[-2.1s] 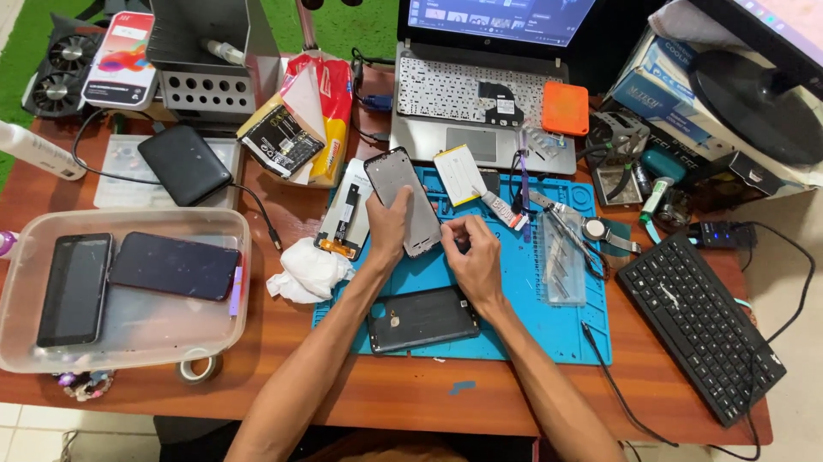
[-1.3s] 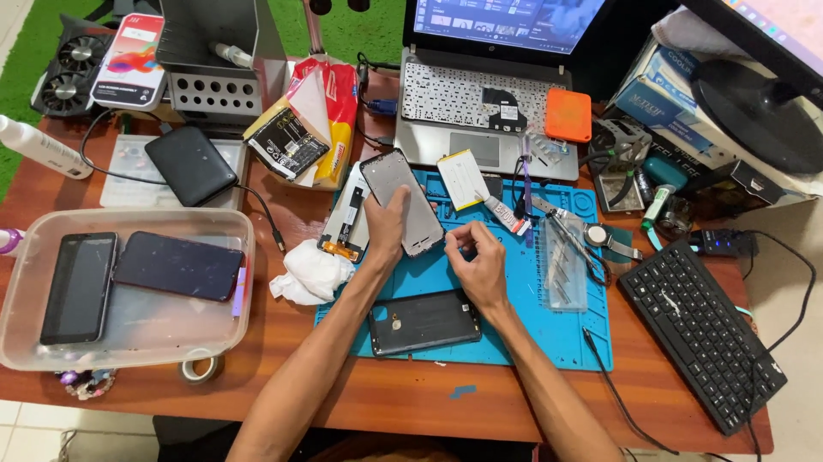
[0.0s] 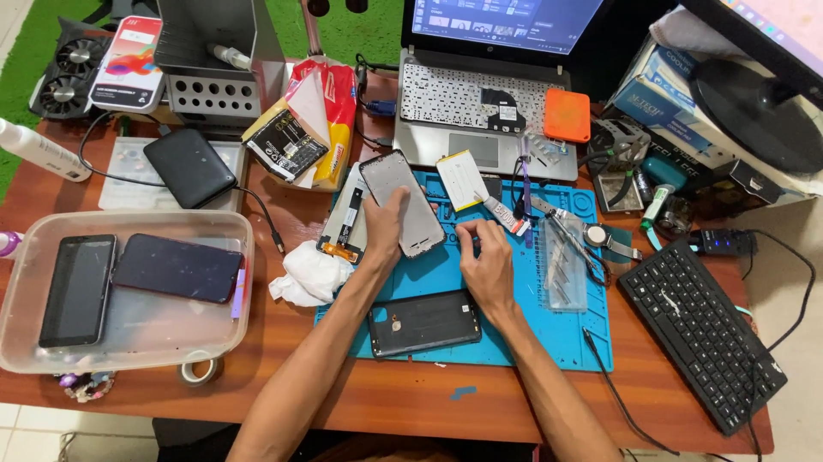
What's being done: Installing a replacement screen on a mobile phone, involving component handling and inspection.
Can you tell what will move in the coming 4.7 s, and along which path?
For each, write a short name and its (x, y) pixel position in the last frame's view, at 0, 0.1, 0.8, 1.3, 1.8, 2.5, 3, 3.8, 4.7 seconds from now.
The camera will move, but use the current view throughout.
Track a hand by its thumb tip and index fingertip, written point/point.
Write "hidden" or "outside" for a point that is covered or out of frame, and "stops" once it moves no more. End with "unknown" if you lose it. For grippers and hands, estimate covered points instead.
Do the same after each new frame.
grey phone chassis with black rim: (401, 203) (403, 203) (417, 205) (424, 208) (407, 199) (405, 200) (411, 204) stops
left hand: (429, 178)/(412, 182) (428, 179)/(408, 181) (432, 185)/(425, 191) (440, 193)/(442, 200) (440, 172)/(422, 177) (431, 174)/(413, 175) (436, 181)/(422, 178) (432, 178)/(417, 177) (439, 182)/(425, 182)
right hand: (462, 228)/(457, 233) (458, 231)/(456, 235) (446, 231)/(450, 231) (457, 233)/(459, 241) (458, 235)/(468, 231) (456, 245)/(459, 244) (457, 235)/(455, 219) (453, 244)/(456, 234) (454, 233)/(449, 221)

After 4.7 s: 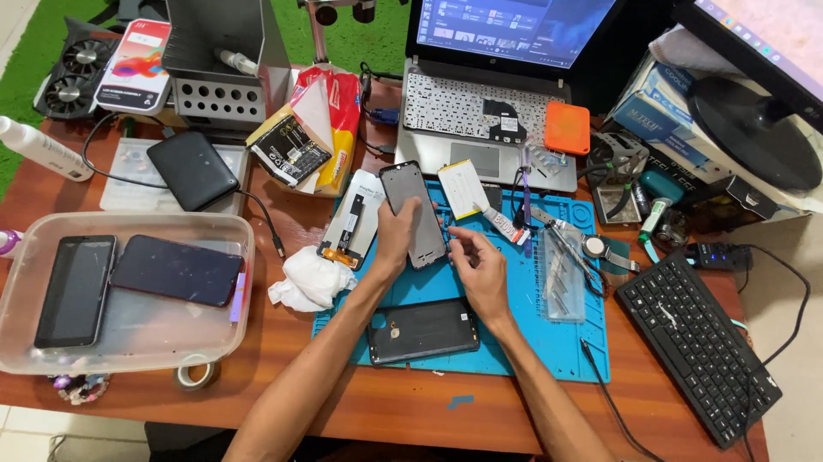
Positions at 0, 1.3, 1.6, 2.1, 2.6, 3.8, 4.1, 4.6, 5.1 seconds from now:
left hand: (440, 191)/(426, 190) (434, 191)/(427, 195) (433, 191)/(431, 200) (433, 193)/(430, 199) (429, 194)/(429, 199) (428, 192)/(426, 202) stops
right hand: (453, 241)/(448, 229) (454, 246)/(451, 248) (453, 249)/(454, 251) (453, 250)/(453, 251) (451, 250)/(453, 253) (450, 247)/(449, 250) (450, 251)/(451, 254) stops

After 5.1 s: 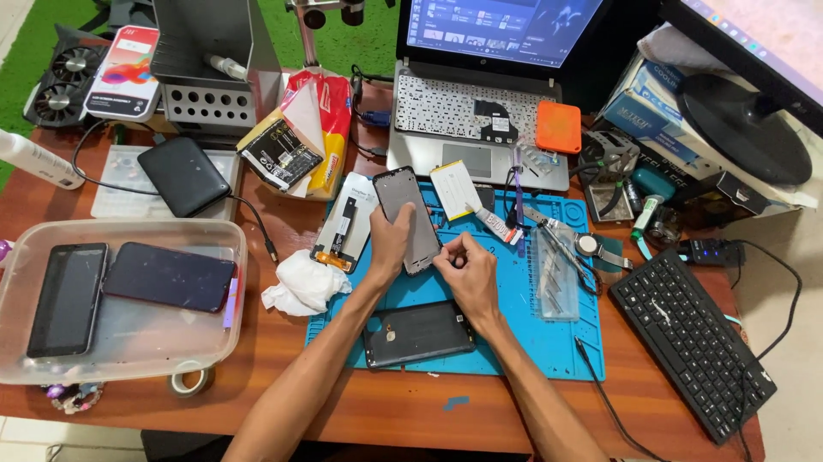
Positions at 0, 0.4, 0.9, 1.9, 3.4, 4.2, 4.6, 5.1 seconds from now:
grey phone chassis with black rim: (408, 219) (408, 220) (406, 220) (400, 216) (396, 214) (402, 217) (419, 222) (428, 228)
left hand: (413, 196)/(413, 206) (416, 196)/(414, 209) (415, 196)/(416, 208) (425, 190)/(418, 195) (421, 191)/(416, 199) (424, 194)/(421, 200) (428, 207)/(433, 209) (435, 211)/(440, 211)
right hand: (444, 254)/(445, 257) (444, 251)/(444, 255) (445, 252)/(445, 255) (448, 248)/(447, 254) (436, 244)/(437, 244) (450, 240)/(449, 240) (442, 245)/(444, 247) (449, 251)/(453, 258)

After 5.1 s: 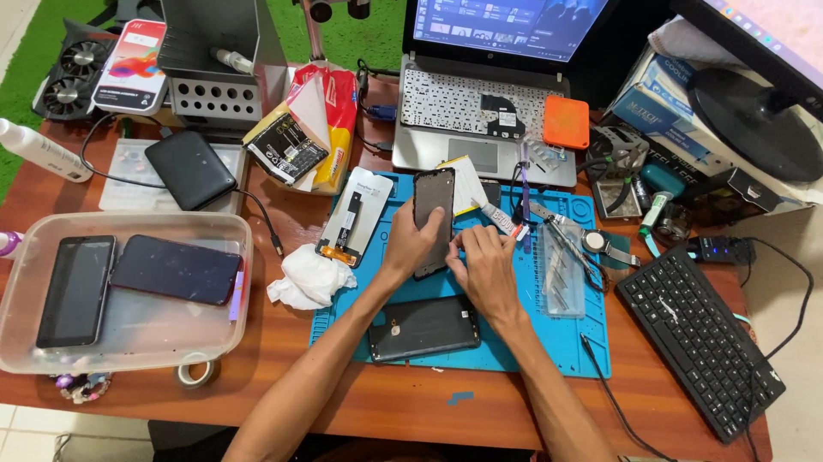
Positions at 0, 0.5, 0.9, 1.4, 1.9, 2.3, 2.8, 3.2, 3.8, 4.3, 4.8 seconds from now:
grey phone chassis with black rim: (433, 222) (436, 226) (426, 221) (424, 220) (426, 220) (424, 221) (414, 213) (416, 213) (430, 219) (411, 208) (409, 208)
left hand: (441, 204)/(446, 205) (445, 211)/(449, 213) (445, 203)/(443, 208) (452, 204)/(444, 199) (446, 204)/(438, 199) (459, 209)/(450, 202) (436, 193)/(423, 189) (437, 190)/(421, 188) (442, 198)/(427, 196) (423, 185)/(404, 185) (428, 184)/(409, 183)
right hand: (454, 245)/(459, 253) (454, 253)/(460, 256) (453, 251)/(457, 256) (453, 244)/(452, 256) (455, 242)/(455, 252) (469, 232)/(469, 245) (461, 236)/(456, 231) (439, 245)/(440, 238) (453, 238)/(453, 250) (454, 246)/(463, 239) (454, 248)/(457, 247)

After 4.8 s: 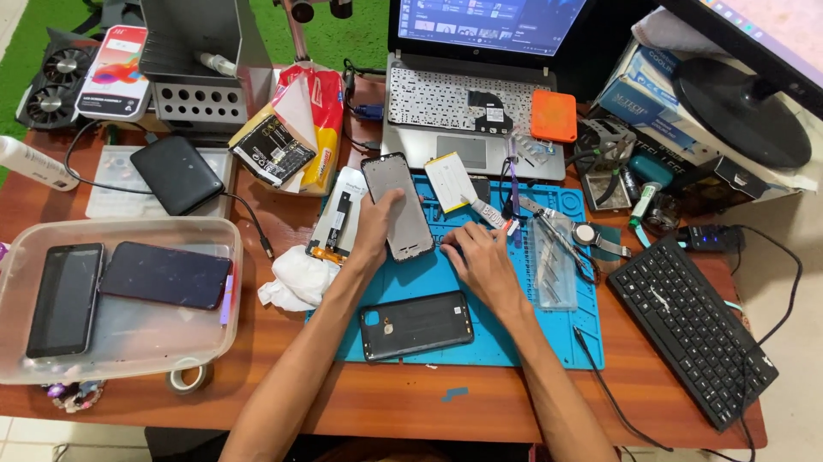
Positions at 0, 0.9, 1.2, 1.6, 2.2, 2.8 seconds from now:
grey phone chassis with black rim: (397, 207) (410, 216) (415, 219) (427, 228) stops
left hand: (415, 182)/(397, 181) (436, 196)/(419, 188) (435, 204)/(420, 182) (420, 185)/(424, 176) (410, 178)/(450, 186) (425, 191)/(431, 174)
right hand: (444, 245)/(447, 243) (456, 230)/(451, 224) (460, 224)/(456, 220) (457, 217)/(454, 210) stops

